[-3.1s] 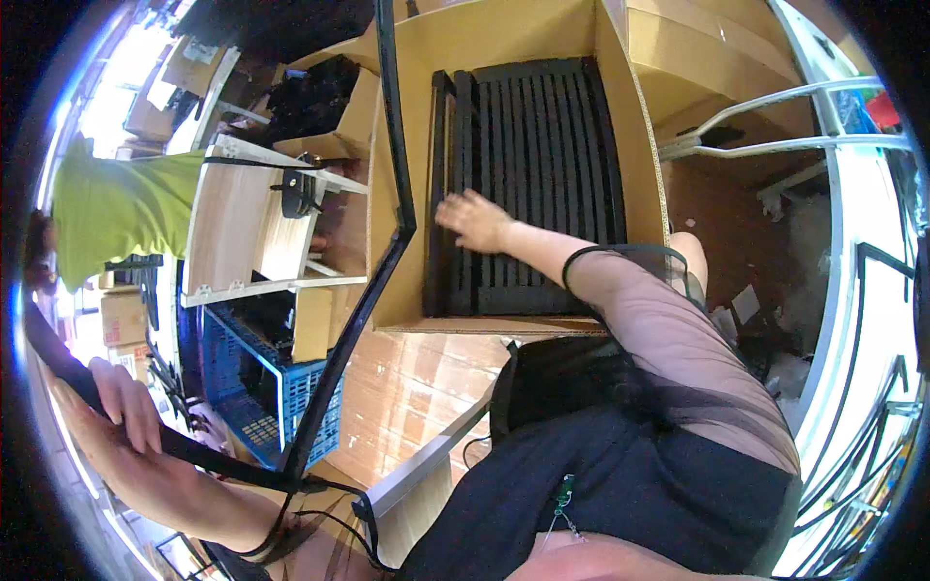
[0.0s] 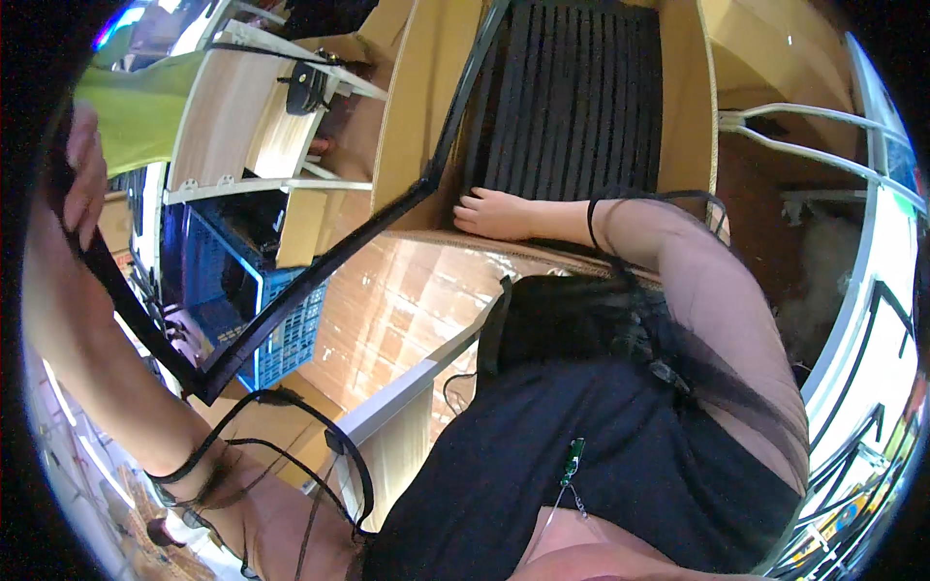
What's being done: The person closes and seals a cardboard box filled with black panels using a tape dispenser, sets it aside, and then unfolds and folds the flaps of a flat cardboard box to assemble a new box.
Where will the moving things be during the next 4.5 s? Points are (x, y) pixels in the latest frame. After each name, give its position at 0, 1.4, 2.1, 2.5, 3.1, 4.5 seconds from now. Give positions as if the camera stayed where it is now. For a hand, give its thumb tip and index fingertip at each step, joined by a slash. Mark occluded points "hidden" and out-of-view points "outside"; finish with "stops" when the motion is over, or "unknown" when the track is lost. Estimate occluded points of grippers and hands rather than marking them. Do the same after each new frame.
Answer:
black rectangular frame: hidden (454, 64) (459, 87) (455, 81) (456, 81) (470, 89)
right hand: (485, 232)/(469, 217) (524, 183)/(522, 172) (684, 178)/(693, 134) (693, 183)/(696, 130) (694, 183)/(694, 134) (704, 185)/(725, 136)

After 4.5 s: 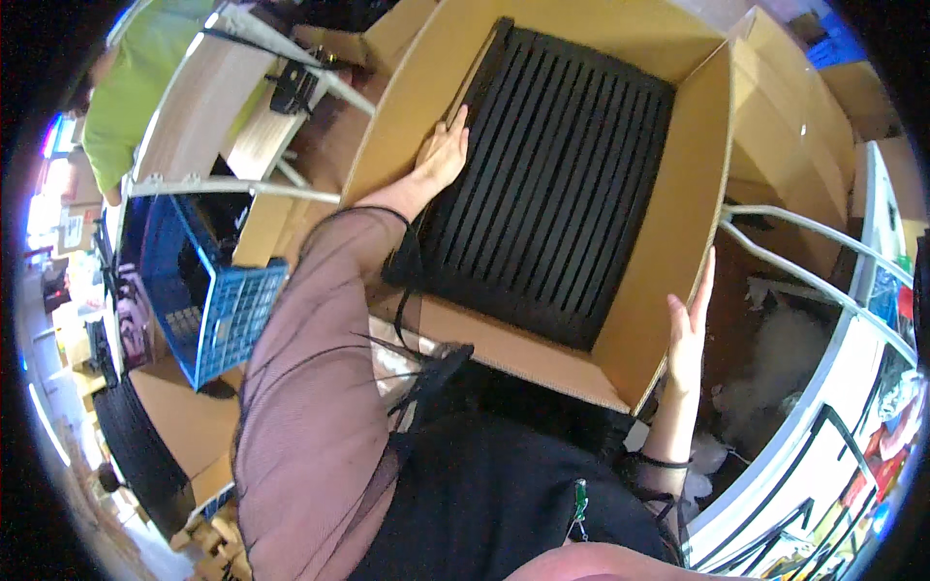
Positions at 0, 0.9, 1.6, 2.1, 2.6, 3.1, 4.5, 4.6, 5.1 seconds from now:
black rectangular frame: (453, 134) (442, 169) (439, 176) (426, 189) (427, 187) (429, 191) (446, 157) (446, 149) (458, 160)
large cardboard box of black panels: (545, 189) (533, 225) (528, 214) stops
left hand: (469, 135)/(461, 107) (417, 222)/(424, 175) (407, 250)/(414, 194) (407, 253)/(413, 195) (406, 259)/(415, 195) (406, 266)/(421, 200) (431, 270)/(434, 228) (424, 262)/(426, 229) (412, 264)/(446, 231)
right hand: (672, 300)/(708, 249) (671, 296)/(707, 245) (436, 276)/(427, 264) (437, 295)/(424, 272) (434, 289)/(421, 273) (460, 297)/(434, 285) (420, 283)/(412, 265) (441, 292)/(424, 262) (479, 300)/(464, 266)

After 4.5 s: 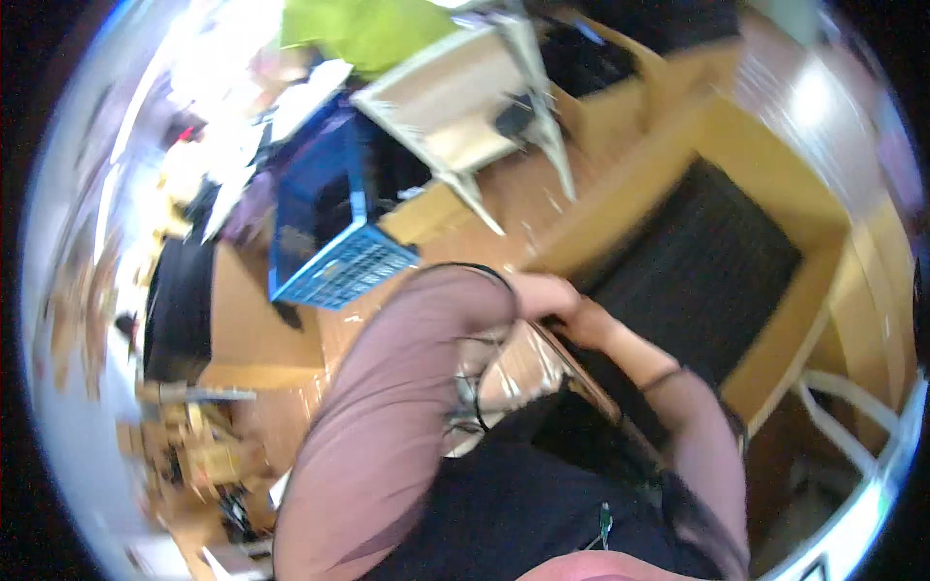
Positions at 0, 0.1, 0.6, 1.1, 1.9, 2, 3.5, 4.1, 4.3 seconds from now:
black rectangular frame: (628, 240) (632, 235) (638, 251) stops
large cardboard box of black panels: (690, 276) (690, 276) (690, 276) (667, 297) (656, 306) (652, 303) (656, 306) stops
left hand: (567, 323)/(584, 292) (565, 313)/(577, 289) (554, 310)/(591, 299) (564, 303)/(601, 295) (565, 285)/(603, 282) (572, 277)/(609, 268) (547, 272)/(577, 283) (567, 289)/(601, 301) (578, 295)/(598, 304)
right hand: (551, 328)/(551, 311) (562, 345)/(561, 314) (596, 364)/(597, 332) (735, 404)/(769, 384) (736, 407)/(766, 384) (735, 405)/(766, 382) (744, 406)/(769, 385) (736, 402)/(768, 383) (734, 402)/(765, 383)

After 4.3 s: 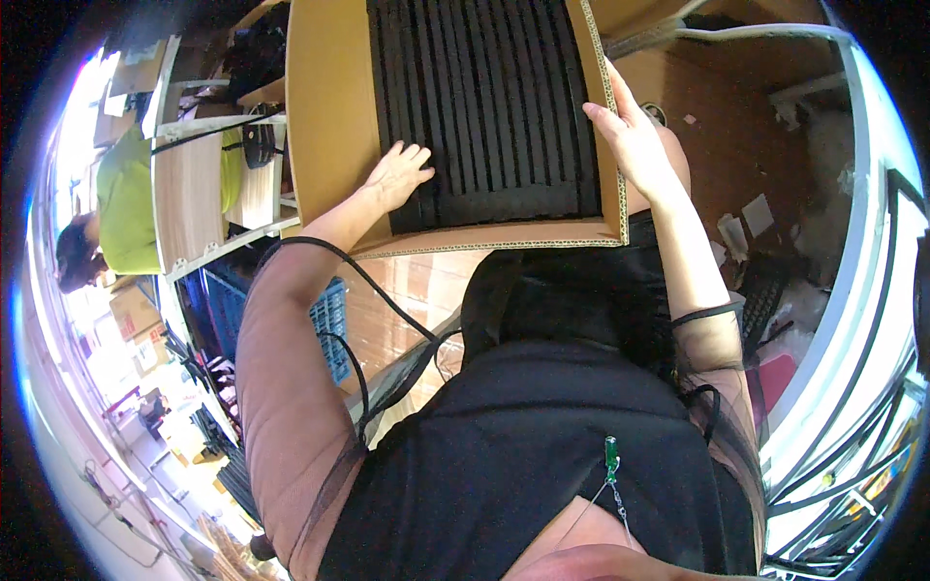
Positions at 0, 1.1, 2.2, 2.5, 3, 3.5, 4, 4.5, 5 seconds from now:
large cardboard box of black panels: (458, 113) (453, 104) (458, 116) (453, 67) (452, 66) (448, 77) (458, 64) (457, 56) (460, 56)
left hand: (406, 186)/(430, 170) (455, 156)/(473, 142) (514, 144)/(549, 132) (532, 114)/(564, 96) (473, 259)/(464, 227) (484, 112)/(469, 75) (498, 126)/(486, 99) outside outside
right hand: (586, 106)/(602, 56) (581, 107)/(600, 62) (582, 108)/(599, 60) (588, 96)/(600, 48) (587, 101)/(602, 58) (601, 108)/(631, 57) (501, 195)/(496, 158) (499, 198)/(491, 166) (500, 203)/(492, 172)

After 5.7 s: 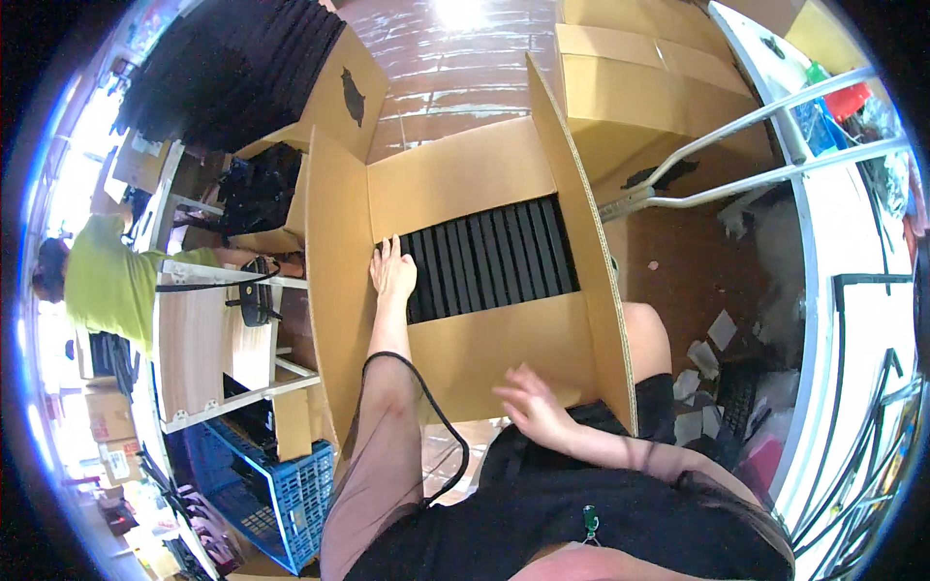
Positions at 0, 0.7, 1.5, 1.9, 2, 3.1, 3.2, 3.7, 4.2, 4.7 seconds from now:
large cardboard box of black panels: (465, 276) (452, 273) (445, 282) (439, 290) (451, 282) (464, 285) (470, 280) (427, 284) (414, 282) (470, 309)
left hand: (403, 255)/(391, 235) (409, 244)/(401, 230) (530, 238)/(546, 226) (314, 320)/(299, 308) (314, 330)/(306, 317) (460, 316)/(440, 298) (461, 313)/(442, 295) (378, 318)/(365, 302) (357, 325)/(344, 313) (383, 357)/(375, 336)
right hand: (506, 407)/(498, 388) (530, 313)/(528, 258) (563, 311)/(551, 254) (468, 335)/(458, 299) (464, 340)/(460, 304) (529, 323)/(530, 284) (551, 303)/(587, 268) (464, 360)/(497, 340) (496, 175)/(512, 151) (590, 281)/(616, 266)

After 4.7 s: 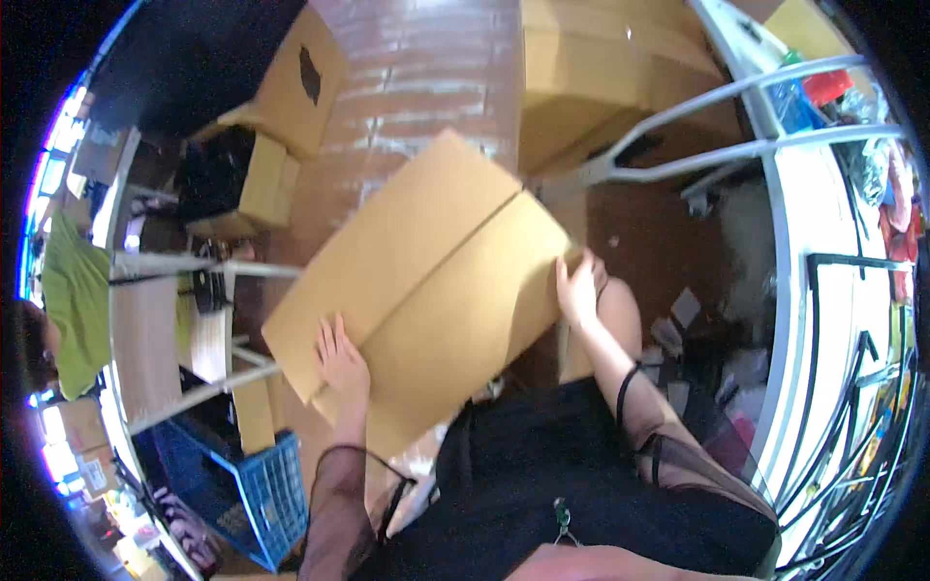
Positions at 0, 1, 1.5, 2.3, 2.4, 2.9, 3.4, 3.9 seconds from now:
large cardboard box of black panels: (424, 288) (417, 298) (413, 303) (412, 304) (413, 306) (413, 292) (431, 300) (426, 287)
left hand: (337, 340)/(328, 318) (370, 297)/(348, 277) (379, 277)/(359, 256) (376, 269)/(356, 250) (378, 271)/(357, 251) (391, 267)/(363, 252) (386, 277)/(363, 260) (383, 279)/(359, 263)
right hand: (550, 258)/(577, 244) (415, 285)/(412, 240) (427, 292)/(423, 247) (427, 294)/(423, 249) (430, 293)/(426, 249) (427, 290)/(423, 249) (606, 187)/(622, 153) (790, 104)/(810, 119)

